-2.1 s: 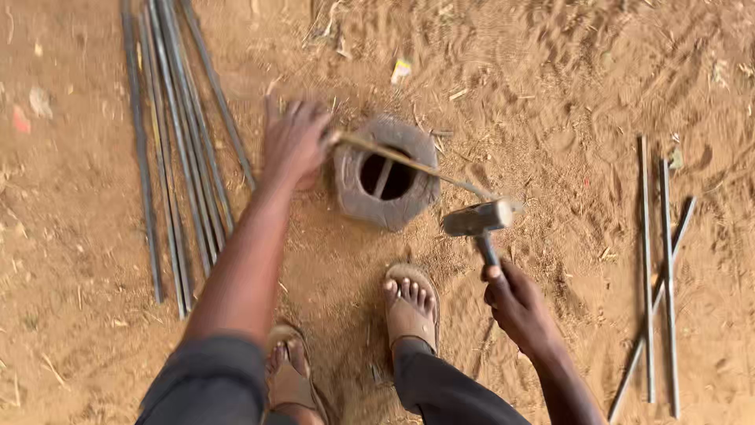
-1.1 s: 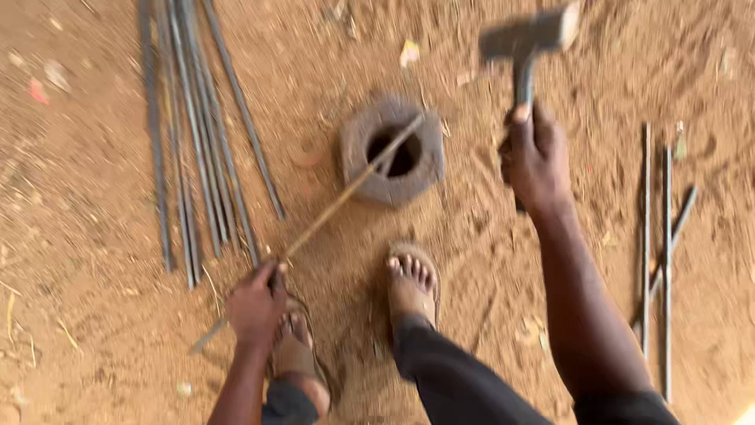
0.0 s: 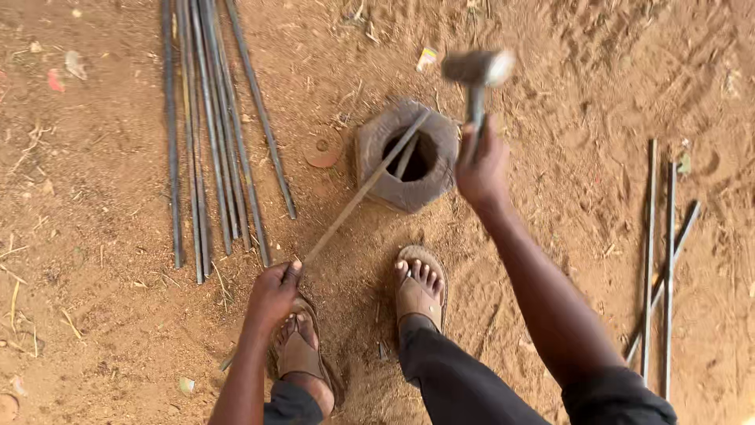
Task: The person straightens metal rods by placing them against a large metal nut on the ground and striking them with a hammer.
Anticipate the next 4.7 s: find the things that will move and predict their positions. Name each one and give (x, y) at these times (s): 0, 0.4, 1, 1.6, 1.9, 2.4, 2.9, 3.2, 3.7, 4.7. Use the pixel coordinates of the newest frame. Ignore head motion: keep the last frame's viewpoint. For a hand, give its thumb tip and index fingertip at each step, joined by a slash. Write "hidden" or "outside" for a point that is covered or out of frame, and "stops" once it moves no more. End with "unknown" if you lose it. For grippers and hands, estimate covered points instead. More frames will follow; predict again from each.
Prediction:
small sledge hammer: (477, 85) (496, 84) (457, 113) (520, 259) (518, 275) (518, 275) (518, 275) (518, 275) (490, 281) (481, 275)
thin metal rod: (327, 236) (327, 234) (328, 239) (252, 195) (287, 172) hidden hidden hidden hidden hidden
thin metal rod: (649, 266) (649, 266) (649, 266) (649, 266) (649, 266) (658, 242) (543, 153) (508, 90) (546, 21) (412, 125)
left hand: (298, 269)/(304, 286) (295, 270)/(293, 267) (299, 273)/(300, 270) (254, 234)/(235, 221) (284, 262)/(282, 258) (308, 249)/(308, 244) (469, 240)/(484, 249) (445, 164)/(462, 179) (507, 68)/(520, 85) (379, 220)/(388, 233)
right hand: (472, 124)/(470, 128) (497, 132)/(488, 142) (459, 151)/(456, 162) (516, 283)/(521, 289) (601, 297)/(599, 298) (630, 303)/(643, 305) (498, 177)/(493, 180) (490, 158)/(465, 147) (505, 298)/(511, 296) (489, 299)/(492, 299)

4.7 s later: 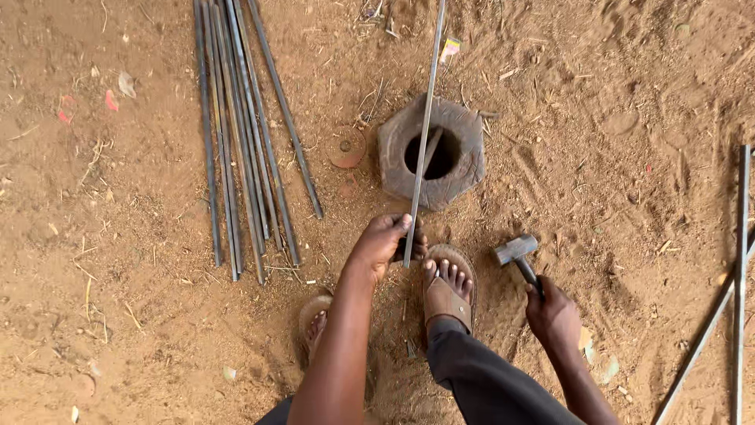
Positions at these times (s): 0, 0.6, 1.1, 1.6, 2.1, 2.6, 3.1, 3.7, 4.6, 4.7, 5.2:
small sledge hammer: (523, 262) (526, 250) (456, 120) (484, 135) (490, 162) (493, 166) (493, 165) (486, 138) (463, 110) (443, 120) (449, 82)
thin metal rod: (426, 128) (434, 113) (425, 109) (425, 103) (448, 77) (469, 26) (448, 101) (438, 121) (409, 198) (411, 199) (408, 206)
left hand: (410, 215)/(419, 226) (415, 204)/(428, 225) (413, 205)/(419, 232) (413, 203)/(423, 230) (441, 126)/(476, 139) (456, 45)/(485, 73) (447, 171)/(458, 187) (416, 240)/(432, 258) (381, 309)/(389, 327) (379, 318)/(385, 336) (371, 333)/(379, 353)
right hand: (531, 286)/(536, 286) (520, 287)/(524, 285) (470, 164)/(473, 171) (485, 181)/(483, 190) (492, 197)/(503, 201) (492, 197)/(502, 205) (496, 201)/(502, 204) (478, 170)/(483, 166) (460, 147)/(465, 148) (456, 146)/(459, 151) (462, 133)/(466, 138)

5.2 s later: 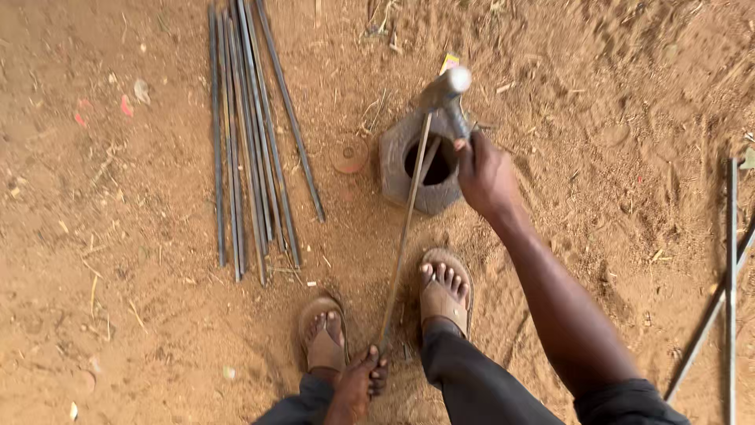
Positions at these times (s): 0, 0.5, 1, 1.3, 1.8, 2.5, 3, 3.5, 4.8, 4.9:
small sledge hammer: (451, 102) (479, 159) (485, 180) (483, 179) (484, 178) (481, 162) (499, 154) (473, 133) (486, 4) outside
thin metal rod: (409, 218) (439, 131) (471, 81) (470, 72) (472, 62) (452, 109) (441, 118) (445, 115) (414, 214) (414, 211)
left hand: (373, 345)/(381, 365) (427, 198)/(440, 210) (465, 102)/(480, 126) (460, 86)/(477, 115) (463, 81)/(496, 100) (456, 158)/(464, 170) (425, 226)/(436, 245) (430, 223)/(435, 241) (382, 321)/(387, 340) (383, 320)/(386, 341)
right hand: (464, 149)/(467, 153) (481, 190)/(488, 198) (482, 192)/(489, 199) (481, 194)/(490, 201) (482, 196)/(491, 202) (486, 192)/(493, 200) (502, 193)/(499, 181) (486, 178)/(480, 186) (489, 60)/(482, 82) (501, 43)/(492, 63)

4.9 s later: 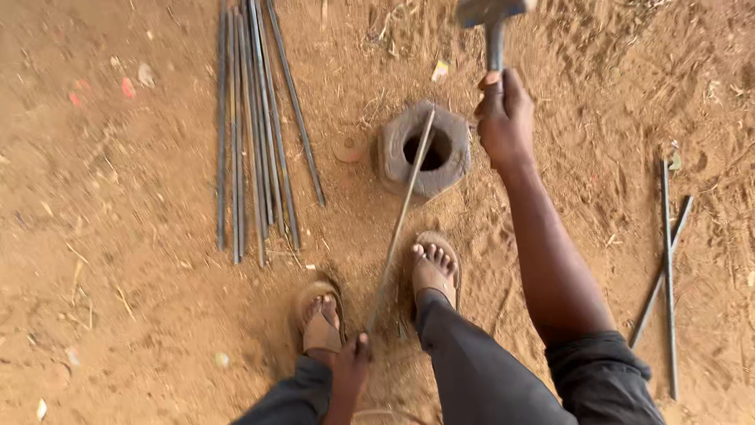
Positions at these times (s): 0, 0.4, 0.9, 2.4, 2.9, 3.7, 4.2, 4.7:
small sledge hammer: (494, 26) (458, 92) (465, 80) (549, 293) (566, 289) (515, 274) (505, 48) (473, 32)
thin metal rod: (399, 230) (403, 231) (399, 230) hidden (481, 199) (403, 223) stops
left hand: (367, 337)/(369, 359) (370, 334)/(370, 339) (367, 326)/(373, 344) (323, 186)/(327, 191) (425, 207)/(432, 203) (373, 304)/(374, 300) (373, 308)/(371, 297) (380, 312)/(373, 301)
right hand: (491, 80)/(482, 97) (465, 128)/(470, 131) (470, 110)/(469, 124) (531, 298)/(531, 300) (509, 293)/(509, 297) (504, 272)/(503, 281) (488, 101)/(486, 104) (479, 89)/(480, 94)

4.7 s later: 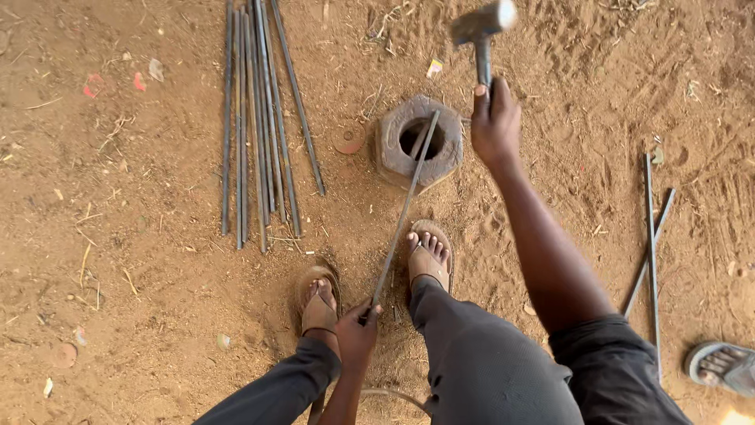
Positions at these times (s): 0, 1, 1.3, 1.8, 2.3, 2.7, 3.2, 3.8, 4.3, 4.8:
small sledge hammer: (483, 38) (479, 66) (454, 108) (507, 215) (520, 242) (520, 242) (520, 242) (520, 242) (507, 239) (520, 257)
thin metal rod: (403, 215) (400, 215) (389, 213) (299, 98) (295, 132) stops
thin metal rod: (639, 274) (639, 274) (639, 274) (639, 274) (639, 274) (632, 278) (644, 299) (482, 163) (476, 97) (516, 79)
left hand: (377, 305)/(371, 295) (372, 304)/(377, 303) (370, 302)/(374, 305) (317, 192)/(310, 188) (350, 259)/(353, 257) (351, 275)/(354, 268) (360, 265)/(366, 261) (458, 222)/(476, 230) (472, 125)/(487, 131) (520, 85)/(529, 94)
right hand: (482, 92)/(482, 97) (474, 109)/(475, 112) (457, 140)/(462, 144) (500, 235)/(505, 237) (504, 247)/(493, 252) (616, 322)/(624, 329) (630, 315)/(619, 308) (484, 172)/(473, 173) (503, 224)/(515, 221) (514, 272)/(519, 280)

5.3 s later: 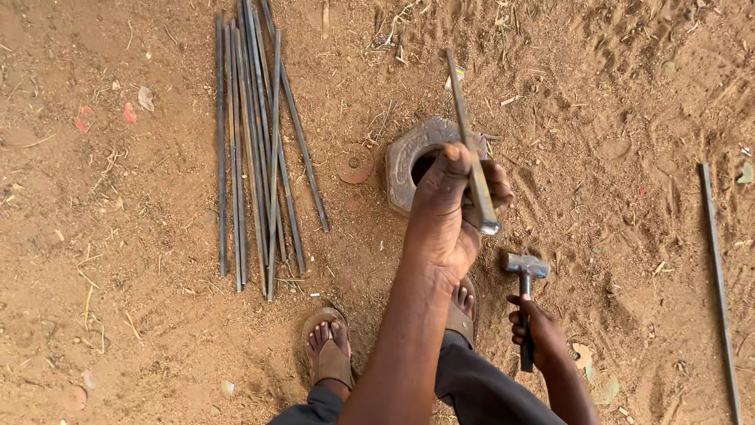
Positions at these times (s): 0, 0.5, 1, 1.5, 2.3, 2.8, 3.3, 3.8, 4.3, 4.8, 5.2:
small sledge hammer: (525, 284) (516, 285) (548, 199) (501, 165) (470, 173) (450, 101) (489, 26) (478, 17) (465, 46) (464, 51) (427, 99)
thin metal rod: (470, 142) (424, 186) (425, 171) (424, 171) (414, 227) (397, 243) (385, 246) (372, 255) (381, 251) (379, 248) (375, 256)
left hand: (457, 153)/(477, 158) (432, 269)/(433, 259) (423, 251)/(432, 261) (428, 254)/(435, 259) (399, 305)/(410, 330) (391, 312)/(398, 329) (387, 312)/(399, 329) (383, 312)/(389, 332) stops
right hand: (524, 299)/(507, 299) (516, 305)/(503, 310) (519, 222)/(512, 220) (489, 206)/(485, 205) (475, 203)/(477, 197) (462, 137)/(465, 141) (481, 75)/(473, 87) (484, 72)/(475, 82) (475, 81)/(468, 96) (474, 81)/(475, 97) (443, 118)/(447, 127)

